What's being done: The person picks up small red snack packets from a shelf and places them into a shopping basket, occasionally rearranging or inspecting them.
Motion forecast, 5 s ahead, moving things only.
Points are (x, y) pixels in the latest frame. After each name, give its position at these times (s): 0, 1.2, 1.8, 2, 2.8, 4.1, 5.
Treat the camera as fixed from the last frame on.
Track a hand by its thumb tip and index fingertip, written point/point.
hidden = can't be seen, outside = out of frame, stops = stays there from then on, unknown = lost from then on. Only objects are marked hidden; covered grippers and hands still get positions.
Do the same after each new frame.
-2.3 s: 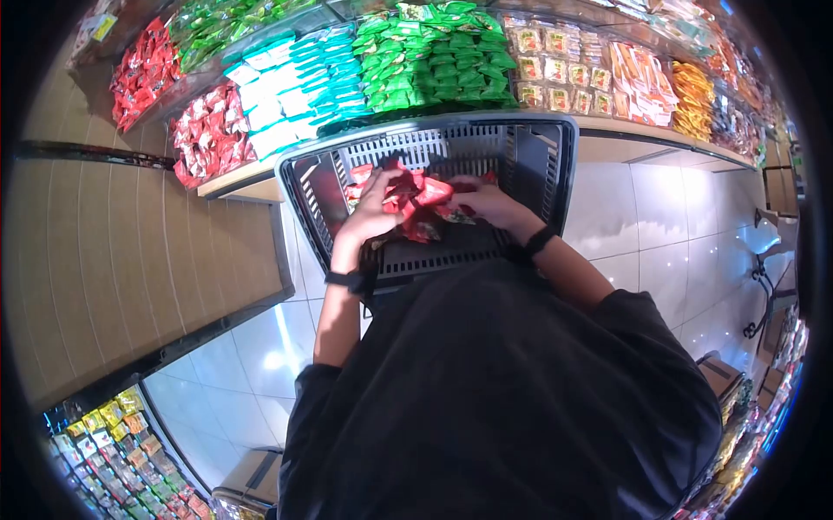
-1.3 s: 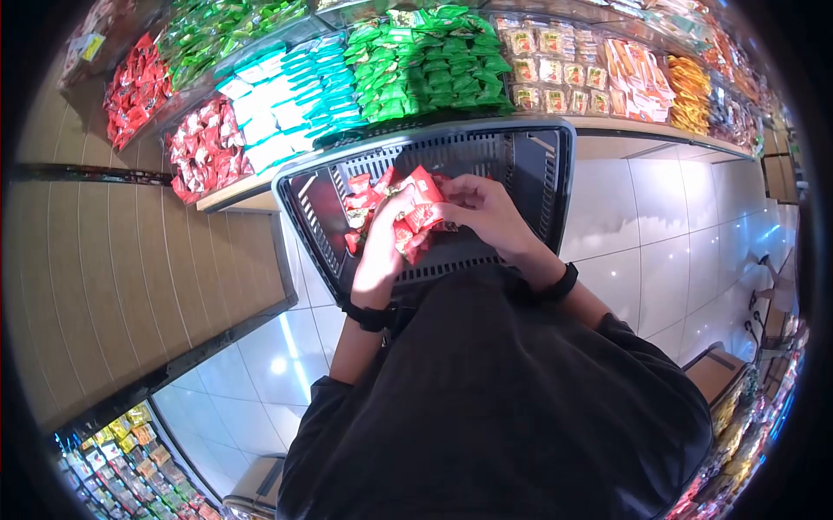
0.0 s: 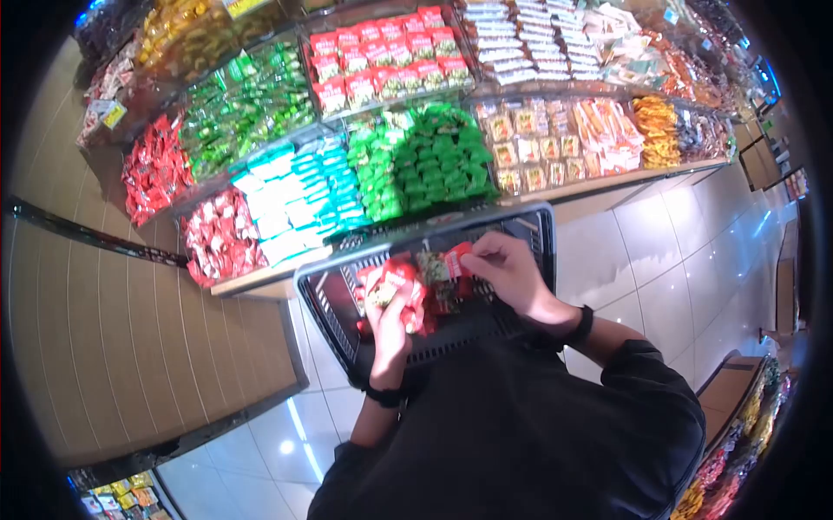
bunch of red snack packets: (398, 294) (402, 303) (425, 309) (419, 313) (406, 312) (359, 320) (251, 322)
red snack packet: (449, 264) (388, 82) stops
red snack packet: hidden hidden (446, 267) (443, 252) (430, 258) (438, 68) (456, 68)
left hand: (409, 289)/(403, 265) (379, 277)/(407, 264) (411, 255)/(445, 258) (394, 257)/(437, 259) (398, 271)/(408, 279) (335, 298)/(345, 294) (224, 310)/(218, 293)
right hand: (468, 258)/(470, 263) (403, 120)/(397, 106) (453, 257)/(452, 254) (452, 243)/(449, 245) (434, 244)/(430, 246) (431, 61)/(428, 55) (400, 241)/(384, 219)

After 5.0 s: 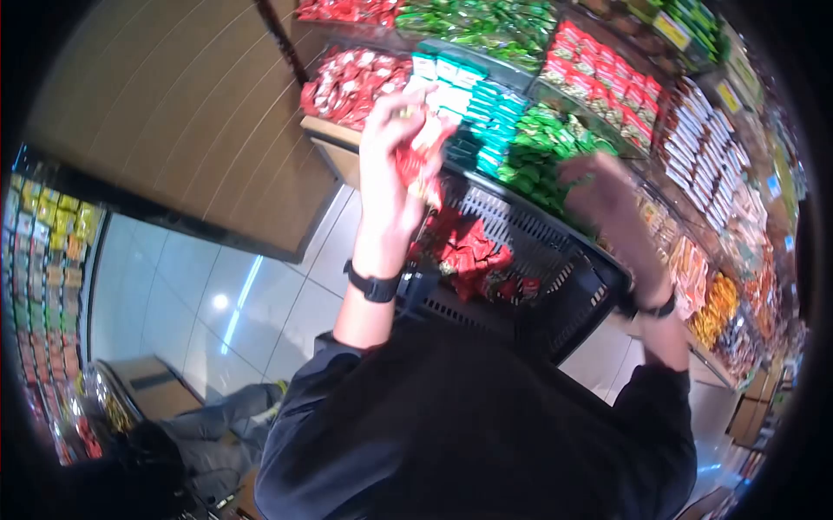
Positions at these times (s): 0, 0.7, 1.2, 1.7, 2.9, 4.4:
bunch of red snack packets: (419, 146) (534, 171) (505, 241) (499, 226) (611, 158) (549, 179)
red snack packet: hidden hidden (515, 211) (548, 232) (658, 113) hidden
left hand: (410, 114)/(415, 99) (520, 93)/(526, 79) (513, 187)/(532, 182) (518, 228)/(518, 224) (628, 136)/(630, 136) (565, 119)/(570, 122)
right hand: (567, 200)/(568, 177) (477, 259)/(459, 216) (518, 235)/(526, 218) (537, 245)/(544, 226) (658, 129)/(665, 128) (478, 292)/(470, 244)

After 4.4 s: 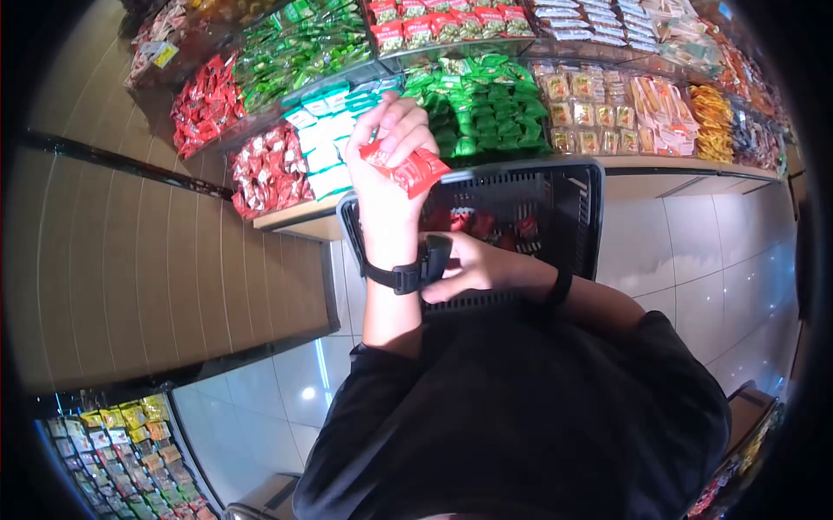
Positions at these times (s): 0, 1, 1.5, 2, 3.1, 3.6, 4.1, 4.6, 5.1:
bunch of red snack packets: (406, 166) (408, 299) (442, 320) (429, 316) (448, 261) (433, 253) (417, 243) (404, 254) (408, 254)
red snack packet: hidden hidden hidden (477, 213) (481, 230) (470, 230) (455, 236) (468, 158) (386, 2)
left hand: (376, 103)/(381, 101) (396, 266)/(402, 264) (463, 328)/(459, 292) (441, 304)/(439, 281) (460, 237)/(457, 227) (451, 240)/(433, 219) (434, 229)/(416, 216) (414, 236)/(403, 230) (422, 245)/(411, 236)
right hand: (427, 299)/(401, 260) (446, 282)/(437, 235) (453, 268)/(434, 242) (475, 219)/(465, 210) (487, 205)/(463, 188) (483, 218)/(482, 221) (470, 249)/(476, 248) (466, 157)/(456, 154) outside

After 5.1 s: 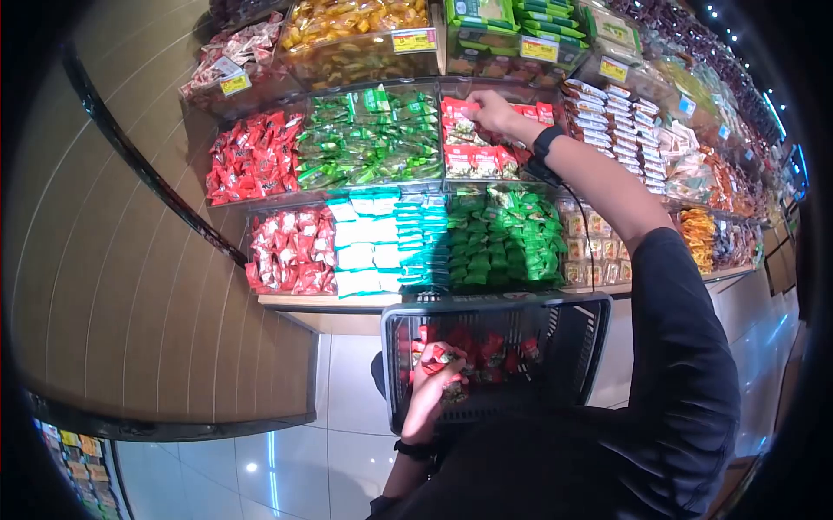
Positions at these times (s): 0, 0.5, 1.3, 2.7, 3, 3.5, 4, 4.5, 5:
bunch of red snack packets: (446, 370) (450, 365) (507, 363) (478, 366) (473, 364) (468, 367) (466, 365) (485, 366) (468, 368)
red snack packet: hidden hidden (523, 327) (513, 348) (526, 322) (481, 122) (482, 125) stops
left hand: (461, 364)/(451, 354) (464, 352)/(461, 338) (528, 338)/(523, 312) (511, 360)/(508, 350) (501, 349)/(501, 338) (487, 350)/(493, 344) (479, 345)/(485, 341) (494, 337)/(504, 340) (481, 343)/(490, 341)
right hand: (460, 114)/(466, 113) (473, 112)/(472, 100) (548, 330)/(554, 330) (520, 348)/(520, 346) (528, 318)/(525, 312) (480, 115)/(486, 109) (480, 123)/(481, 105) (512, 137)/(517, 123) (485, 126)/(481, 112)

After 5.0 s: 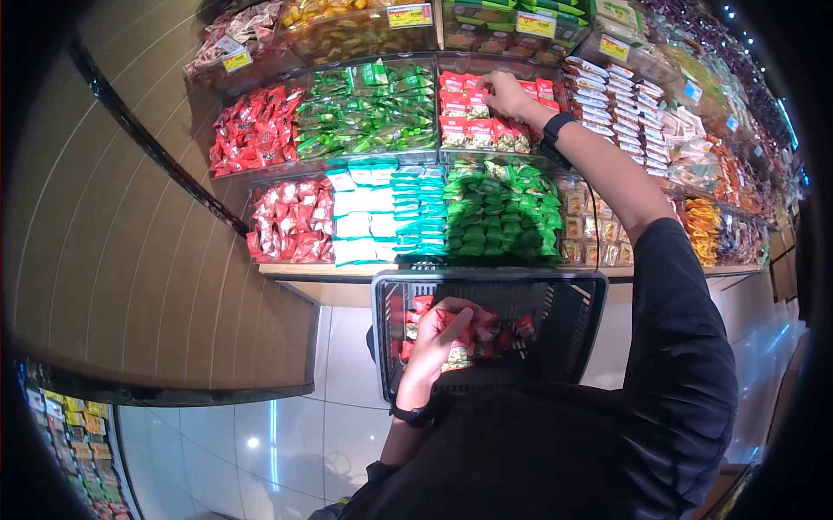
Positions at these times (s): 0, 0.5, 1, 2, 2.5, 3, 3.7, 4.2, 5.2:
bunch of red snack packets: (453, 335) (455, 334) (509, 345) (483, 328) (467, 334) (455, 331) (450, 330) (446, 327) hidden
red snack packet: hidden hidden (521, 329) (515, 322) (560, 203) (508, 95) (500, 103) stops
left hand: (466, 310)/(476, 309) (452, 296)/(468, 296) (514, 298)/(526, 288) (503, 312)/(496, 315) (492, 325)/(488, 318) (477, 323)/(477, 317) (468, 323)/(469, 311) (437, 305)/(441, 279) (492, 341)/(467, 284)
right hand: (482, 99)/(479, 86) (515, 116)/(513, 88) (520, 354)/(518, 317) (522, 330)/(503, 334) (553, 214)/(543, 196) (504, 94)/(508, 86) (495, 108)/(501, 94) (519, 236)/(517, 222) (495, 326)/(496, 321)

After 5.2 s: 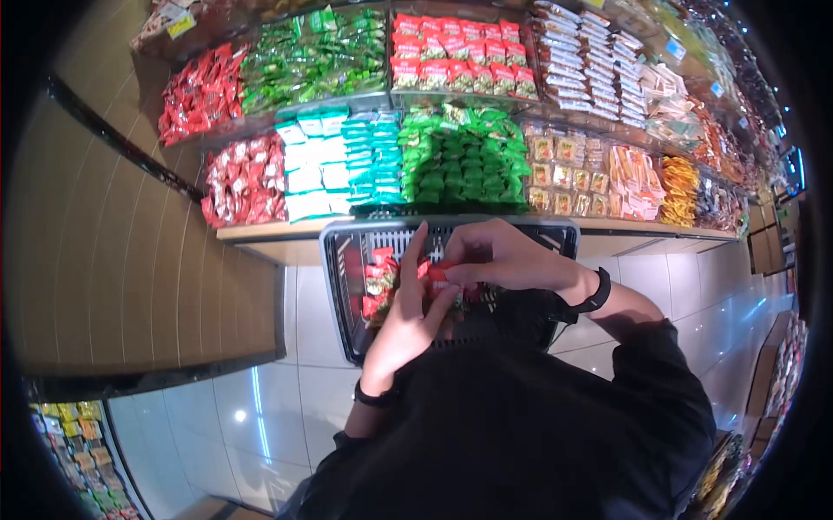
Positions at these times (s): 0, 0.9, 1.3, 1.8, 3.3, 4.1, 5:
red snack packet: (445, 287) (484, 49) (476, 47) hidden hidden hidden hidden
handful of red snack packets: hidden hidden hidden (403, 278) (436, 284) (414, 264) (422, 260)
left hand: (449, 294)/(417, 232) (417, 280)/(417, 258) (413, 287)/(410, 269) (423, 302)/(419, 254) (434, 257)/(447, 253) (444, 257)/(425, 246) (460, 263)/(438, 249)
right hand: (450, 277)/(451, 272) (480, 42)/(484, 40) (503, 51)/(500, 43) (439, 298)/(444, 256) (454, 294)/(460, 259) (484, 276)/(489, 274) (467, 279)/(464, 266)

